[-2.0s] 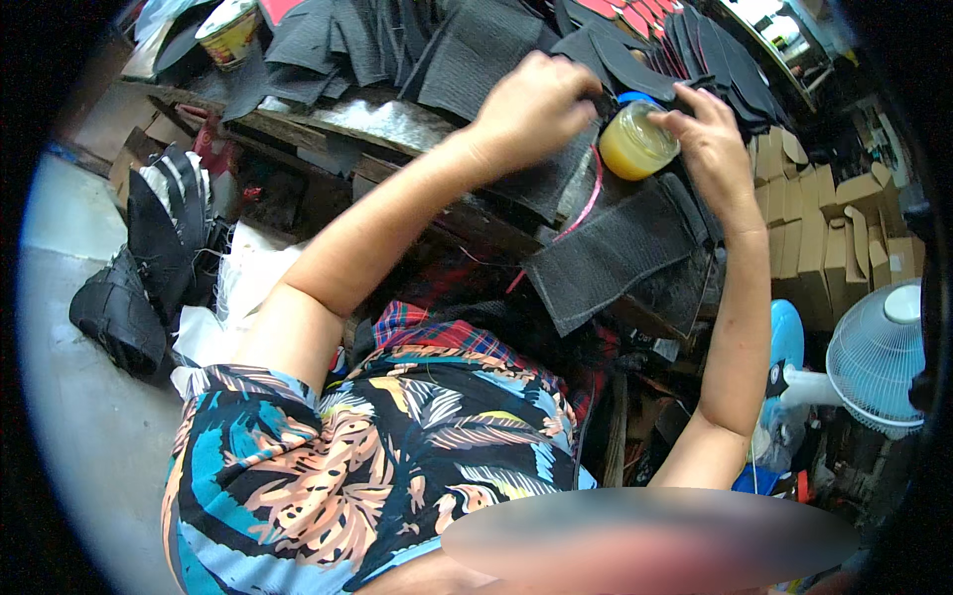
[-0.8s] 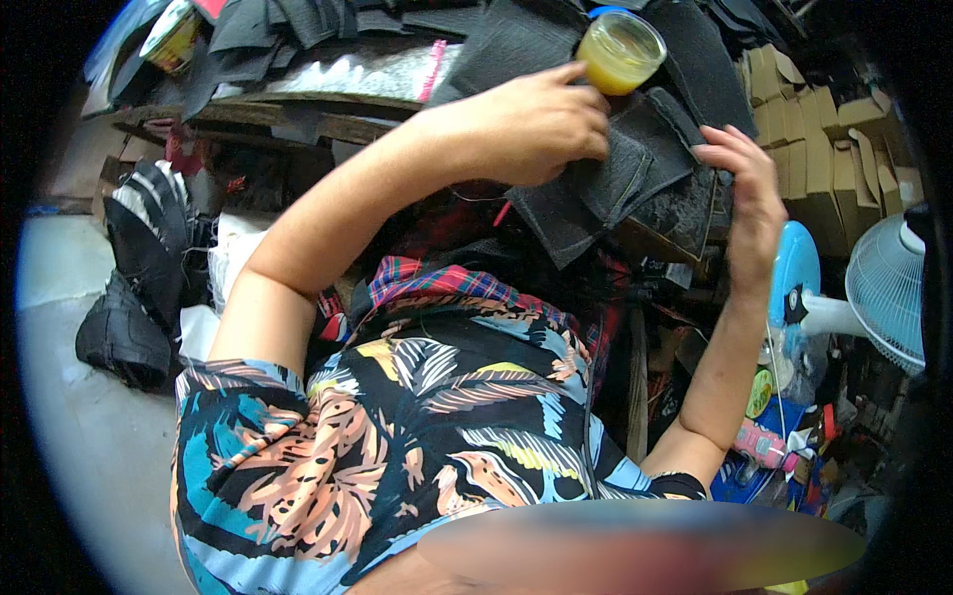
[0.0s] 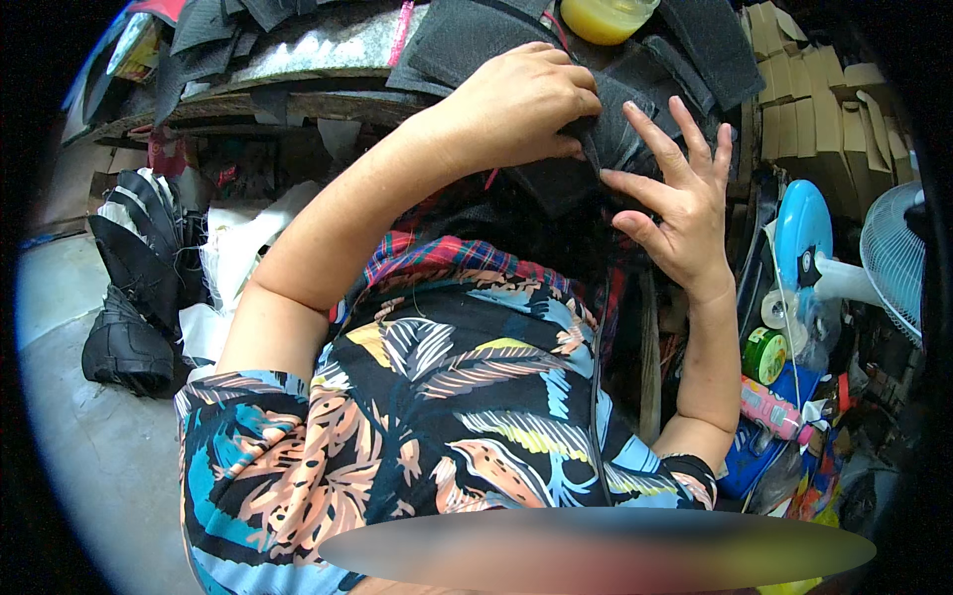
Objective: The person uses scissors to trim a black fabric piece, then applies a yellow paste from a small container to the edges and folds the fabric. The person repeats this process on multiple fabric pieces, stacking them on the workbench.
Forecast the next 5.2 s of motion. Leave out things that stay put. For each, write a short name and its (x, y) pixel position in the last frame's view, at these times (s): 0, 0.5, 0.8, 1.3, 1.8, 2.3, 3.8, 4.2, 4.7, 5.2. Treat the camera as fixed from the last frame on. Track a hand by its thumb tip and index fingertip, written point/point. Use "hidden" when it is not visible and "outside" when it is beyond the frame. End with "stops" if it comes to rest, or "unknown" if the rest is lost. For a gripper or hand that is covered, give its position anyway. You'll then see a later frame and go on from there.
black stitched fabric piece: (603, 137) (621, 120) outside outside (585, 75) (570, 89) outside outside hidden hidden
left hand: (565, 141)/(594, 107) (572, 133)/(593, 104) outside (651, 16)/(604, 36) (614, 39)/(597, 54) (564, 60)/(596, 31) (503, 26)/outside outside unknown
right hand: (609, 222)/(620, 183) outside outside (598, 108)/outside (644, 70)/outside (651, 74)/outside (723, 103)/(650, 17) (681, 186)/(713, 35) unknown

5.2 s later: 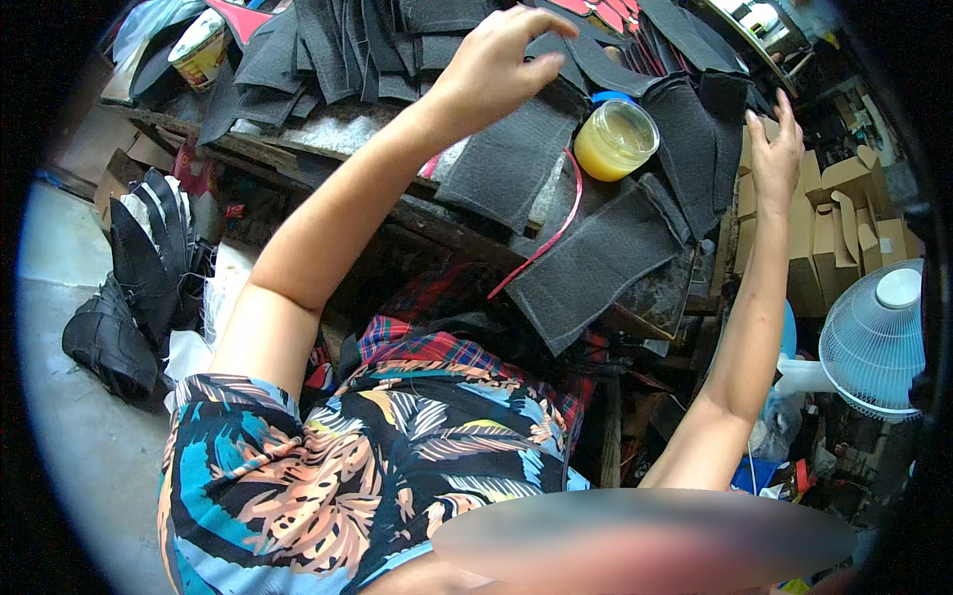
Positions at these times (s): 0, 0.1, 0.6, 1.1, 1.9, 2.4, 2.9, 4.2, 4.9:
black stitched fabric piece: hidden hidden hidden (478, 34) (632, 61) (604, 186) (494, 201) (452, 165) (485, 152)
left hand: (559, 70)/(564, 28) (541, 112)/(551, 87) (533, 155)/(537, 143) (467, 10)/outside (531, 94)/(621, 29) (569, 170)/(599, 130) (484, 179)/(514, 155) (506, 198)/(500, 155) (478, 136)/(483, 121)
right hand: (746, 110)/(770, 90) (716, 105)/(710, 94) (697, 112)/(678, 102) (732, 247)/(724, 168) (664, 265)/(797, 173) (665, 211)/(767, 161) (578, 180)/(555, 147) (609, 196)/(590, 176) (684, 143)/(675, 129)

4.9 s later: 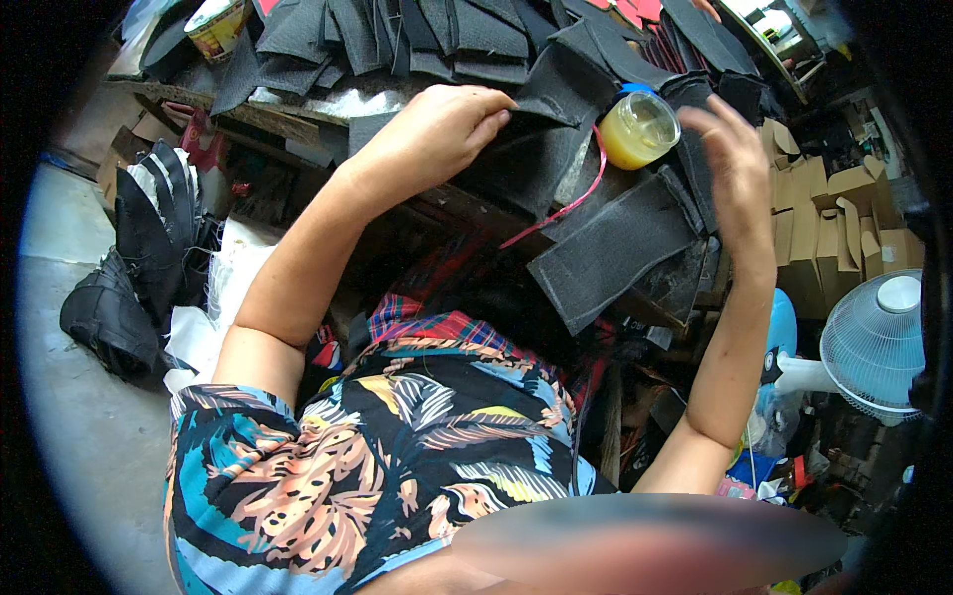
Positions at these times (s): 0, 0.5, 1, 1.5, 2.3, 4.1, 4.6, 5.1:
black stitched fabric piece: (514, 131) (572, 182) (534, 221) (523, 243) (513, 227) hidden (651, 54) (651, 54)
left hand: (508, 115)/(512, 101) (553, 81)/(560, 73) (585, 168)/(591, 153) (566, 178)/(567, 166) (531, 140)/(528, 136) outside (416, 20)/(417, 7) (430, 11)/outside
right hand: (704, 135)/(694, 123) (642, 159)/(717, 75) (620, 166)/(642, 91) (589, 186)/(596, 108) (626, 258)/(630, 162) (723, 146)/(766, 114) (727, 155)/(772, 127) (686, 125)/(674, 115)

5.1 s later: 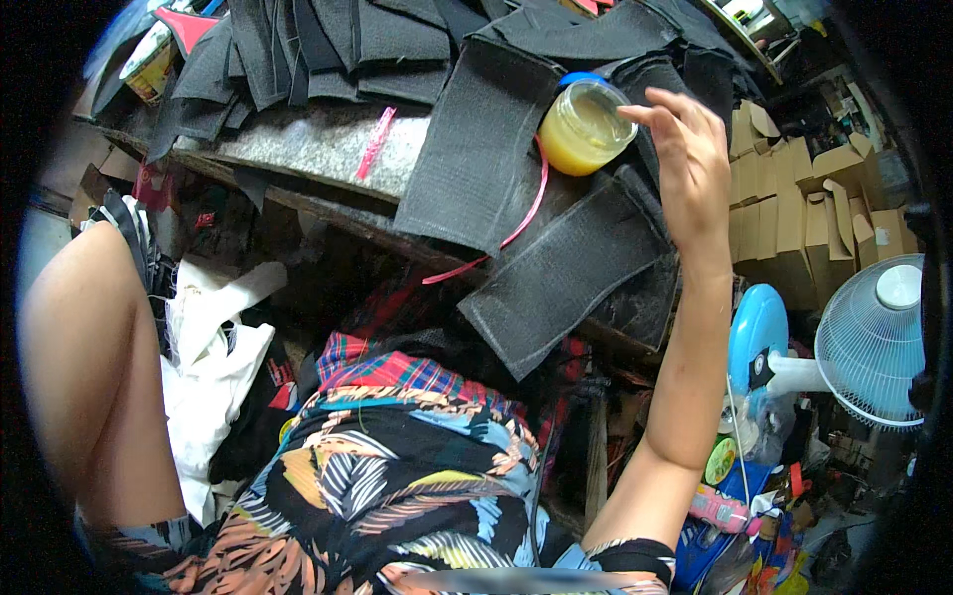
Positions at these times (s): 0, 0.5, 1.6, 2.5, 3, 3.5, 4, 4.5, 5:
black stitched fabric piece: hidden hidden outside (373, 161) (380, 164) (382, 161) (385, 158) (435, 211) (460, 213)
right hand: (645, 117)/(632, 105) (660, 109)/(652, 80) (602, 224)/(639, 157) (546, 194)/(527, 161) (531, 218)/(502, 191) (625, 143)/(606, 129) (653, 109)/(648, 87) (631, 239)/(742, 84) (517, 194)/(582, 78)

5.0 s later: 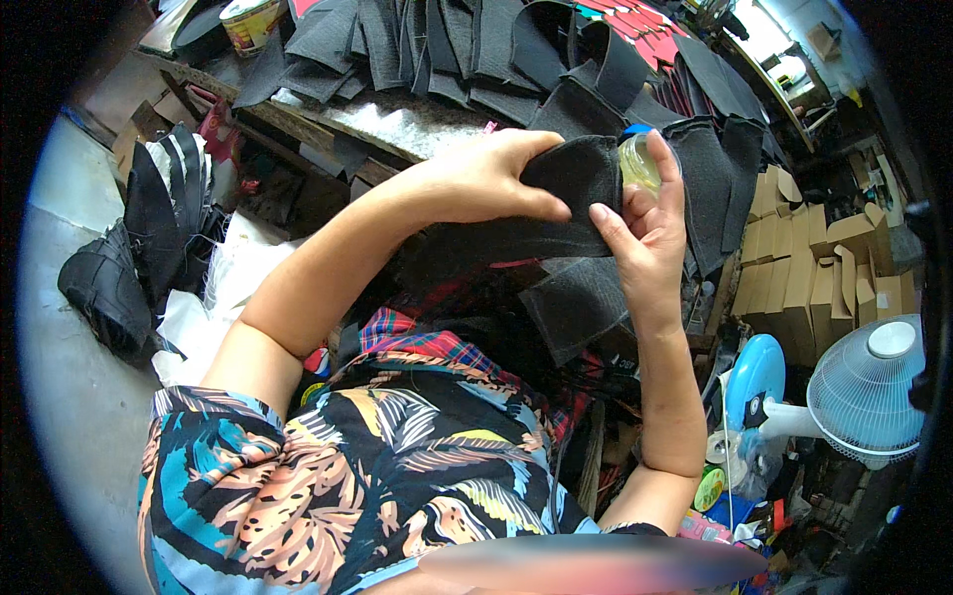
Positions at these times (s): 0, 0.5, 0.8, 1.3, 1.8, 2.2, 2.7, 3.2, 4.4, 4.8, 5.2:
black stitched fabric piece: (543, 216) (497, 199) (499, 198) (502, 198) (500, 205) (498, 205) (498, 208) (508, 194) (676, 293) (688, 319) (712, 206)
left hand: (549, 204)/(560, 161) (526, 180)/(530, 142) (526, 177)/(534, 150) (523, 164)/(533, 138) (525, 186)/(546, 158) (523, 184)/(541, 159) (524, 187)/(543, 166) (529, 168)/(545, 147) (563, 321)/(599, 281) (595, 306)/(647, 274) (656, 139)/(678, 146)
right hand: (593, 208)/(651, 133) (566, 187)/(565, 167) (570, 241)/(569, 217) (562, 278)/(583, 234) (562, 256)/(591, 191) (539, 230)/(578, 175) (566, 278)/(577, 214) (614, 270)/(593, 247) (768, 293)/(831, 293) (752, 343)/(808, 353) (756, 282)/(801, 296)

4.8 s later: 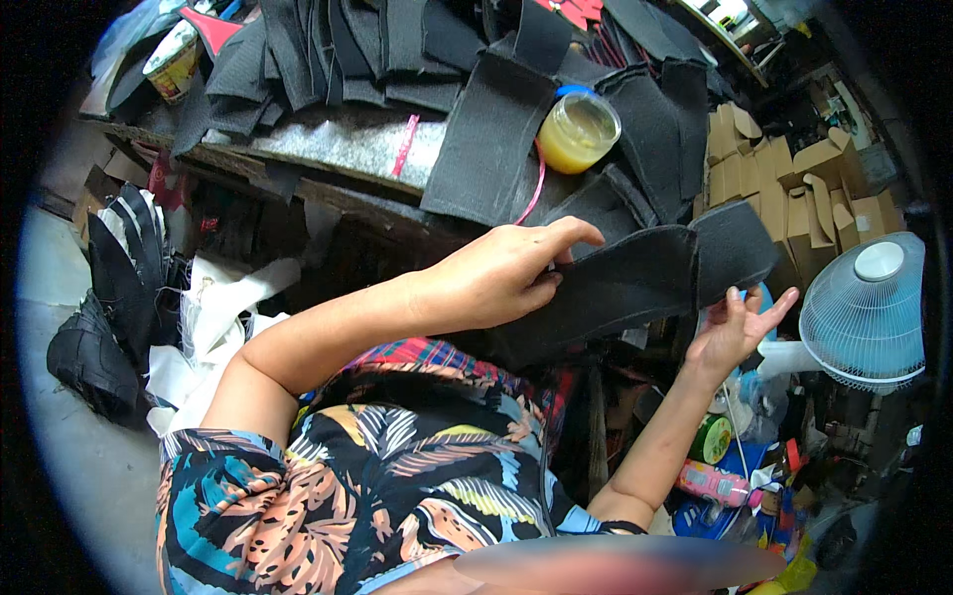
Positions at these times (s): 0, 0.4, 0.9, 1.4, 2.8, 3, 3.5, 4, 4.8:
black stitched fabric piece: (655, 275) (660, 155) (701, 24) hidden outside outside (622, 12) (617, 29) (598, 40)
left hand: (552, 280)/(600, 237) (584, 98)/(609, 100) outside outside outside outside (566, 5)/(560, 20) outside outside
right hand: (730, 287)/(792, 288) (722, 225)/(774, 231) (739, 71)/(780, 94) (689, 68)/(735, 48) outside outside (672, 24)/(712, 3) (651, 59)/(697, 27) (593, 44)/(649, 21)

